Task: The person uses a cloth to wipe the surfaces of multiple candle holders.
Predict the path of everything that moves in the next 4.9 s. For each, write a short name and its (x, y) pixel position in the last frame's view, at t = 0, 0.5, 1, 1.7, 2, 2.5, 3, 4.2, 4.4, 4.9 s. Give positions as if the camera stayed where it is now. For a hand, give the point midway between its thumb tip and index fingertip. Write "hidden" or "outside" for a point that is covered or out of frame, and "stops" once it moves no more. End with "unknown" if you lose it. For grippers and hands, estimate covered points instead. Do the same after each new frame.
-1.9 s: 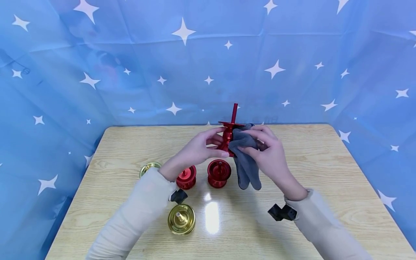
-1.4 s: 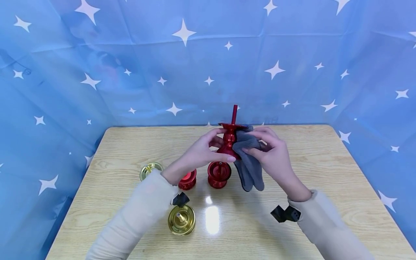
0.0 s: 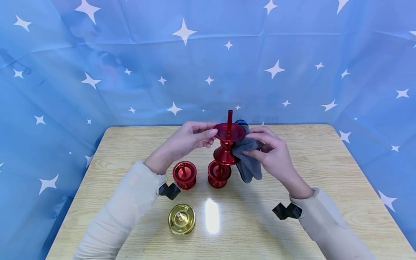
red metal candle holder: (228, 143) (222, 141) (190, 130) (185, 144) (186, 147) (185, 148) (187, 147) (189, 150) stops
gray cleaning cloth: (248, 154) (244, 153) (255, 153) (260, 163) (259, 164) (258, 165) (259, 166) (263, 169) stops
left hand: (223, 129) (215, 130) (185, 123) (182, 139) (184, 142) (182, 145) (183, 143) (145, 161) (148, 169) (149, 172)
right hand: (251, 145) (246, 144) (262, 145) (267, 153) (266, 154) (265, 155) (266, 155) (270, 157) stops

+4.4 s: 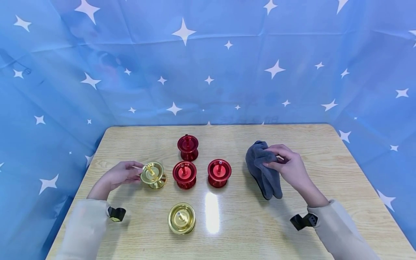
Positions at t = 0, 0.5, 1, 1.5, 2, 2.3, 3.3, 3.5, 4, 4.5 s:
gold metal candle holder: (153, 175) (154, 175) (157, 158) (194, 138) (222, 141) (224, 145) (228, 155) stops
gray cleaning cloth: (263, 168) (263, 168) (264, 163) (255, 149) (249, 152) (249, 157) (246, 165) (248, 166) (248, 168) (255, 162)
left hand: (148, 169) (149, 171) (152, 152) (189, 133) (221, 138) (224, 143) (229, 151) (229, 153) (227, 152) (228, 149)
right hand: (270, 157) (270, 157) (271, 152) (262, 139) (250, 142) (245, 146) (241, 157) (241, 160) (240, 160) (256, 154)

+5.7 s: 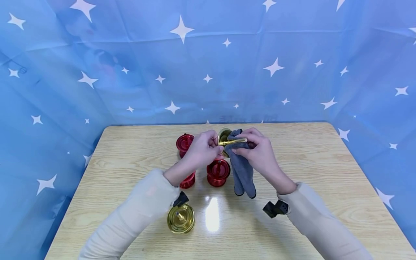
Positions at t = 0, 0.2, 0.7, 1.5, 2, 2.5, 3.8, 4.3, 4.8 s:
gold metal candle holder: (224, 143) (223, 142) (223, 141) (225, 157) (227, 156) (224, 142) (227, 145) (227, 151) (226, 143)
gray cleaning cloth: (241, 162) (241, 160) (248, 152) (247, 154) (251, 153) (250, 157) (248, 155) (249, 152) (242, 160)
left hand: (226, 148) (223, 148) (221, 143) (228, 147) (227, 148) (223, 139) (234, 142) (229, 144) (228, 141)
right hand: (239, 143) (239, 142) (248, 139) (244, 153) (253, 149) (255, 143) (247, 143) (247, 146) (246, 142)

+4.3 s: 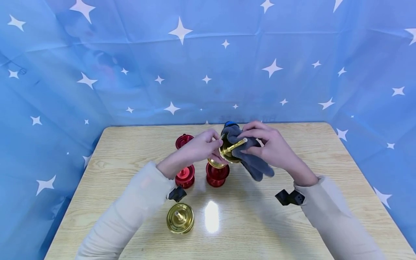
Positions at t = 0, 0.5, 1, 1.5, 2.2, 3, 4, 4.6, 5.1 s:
gold metal candle holder: (226, 151) (224, 143) (226, 152) (224, 141) (225, 137) (221, 136) (228, 130) (225, 132) (224, 135)
gray cleaning cloth: (248, 152) (241, 160) (250, 154) (246, 154) (244, 153) (249, 152) (244, 150) (242, 153) (241, 156)
left hand: (228, 144) (227, 141) (228, 141) (225, 139) (225, 137) (217, 126) (228, 126) (229, 135) (229, 138)
right hand: (246, 146) (244, 142) (248, 145) (245, 141) (245, 140) (257, 140) (250, 133) (245, 133) (243, 137)

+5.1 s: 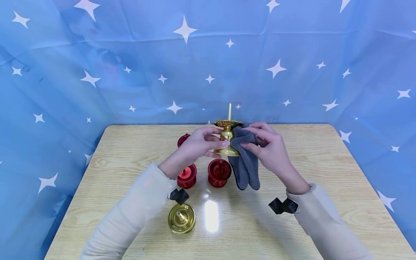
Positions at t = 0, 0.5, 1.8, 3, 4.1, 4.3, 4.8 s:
gold metal candle holder: (228, 136) (226, 140) (227, 139) (227, 148) (173, 138) (157, 149) (152, 171)
gray cleaning cloth: (244, 157) (241, 158) (245, 153) (248, 158) (274, 154) (280, 158) (278, 165)
left hand: (232, 138) (232, 141) (233, 141) (234, 139) (167, 136) (152, 148) (148, 171)
right hand: (247, 138) (246, 143) (249, 143) (250, 148) (283, 141) (289, 145) (286, 152)

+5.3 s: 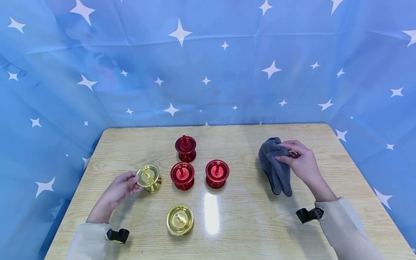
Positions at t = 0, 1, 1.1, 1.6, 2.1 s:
gray cleaning cloth: (274, 165) (290, 150) (290, 152) (279, 156) (277, 157)
right hand: (282, 151) (292, 141) (293, 142) (280, 150) (275, 151)

